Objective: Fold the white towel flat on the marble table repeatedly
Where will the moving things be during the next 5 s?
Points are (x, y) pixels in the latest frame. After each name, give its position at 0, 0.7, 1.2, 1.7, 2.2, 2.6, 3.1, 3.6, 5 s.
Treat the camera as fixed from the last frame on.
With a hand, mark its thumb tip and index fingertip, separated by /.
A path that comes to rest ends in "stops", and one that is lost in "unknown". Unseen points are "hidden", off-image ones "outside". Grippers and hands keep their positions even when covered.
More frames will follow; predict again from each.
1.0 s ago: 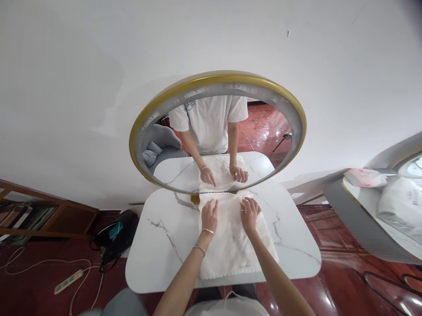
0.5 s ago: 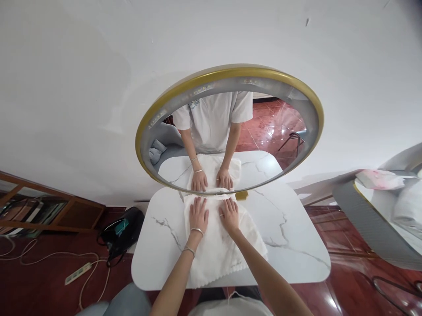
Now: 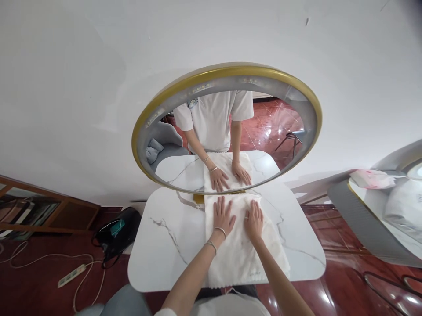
white towel: (240, 239) (201, 250) (224, 243) (206, 246) (177, 247) (174, 224) (172, 224) (167, 252) (186, 254)
left hand: (234, 216)/(231, 201) (190, 231)/(189, 217) (214, 266)/(211, 244) (193, 268)/(193, 248) (166, 237)/(166, 223) (172, 198)/(173, 193) (171, 195)/(172, 187) (159, 230)/(159, 218) (168, 263)/(168, 245)
right hand: (249, 212)/(253, 200) (198, 230)/(199, 216) (229, 228)/(229, 215) (202, 275)/(199, 254) (183, 232)/(184, 218) (178, 204)/(180, 195) (175, 198)/(176, 188) (169, 253)/(164, 236) (192, 258)/(187, 243)

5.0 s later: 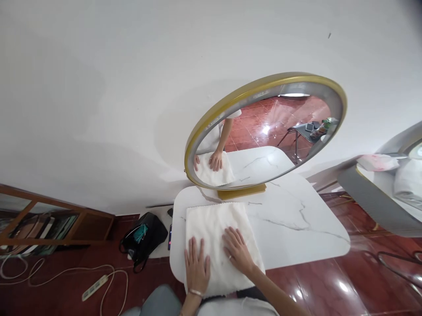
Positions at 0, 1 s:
white towel: (221, 247) (229, 246)
right hand: (227, 249)/(220, 236) (235, 261)/(229, 244)

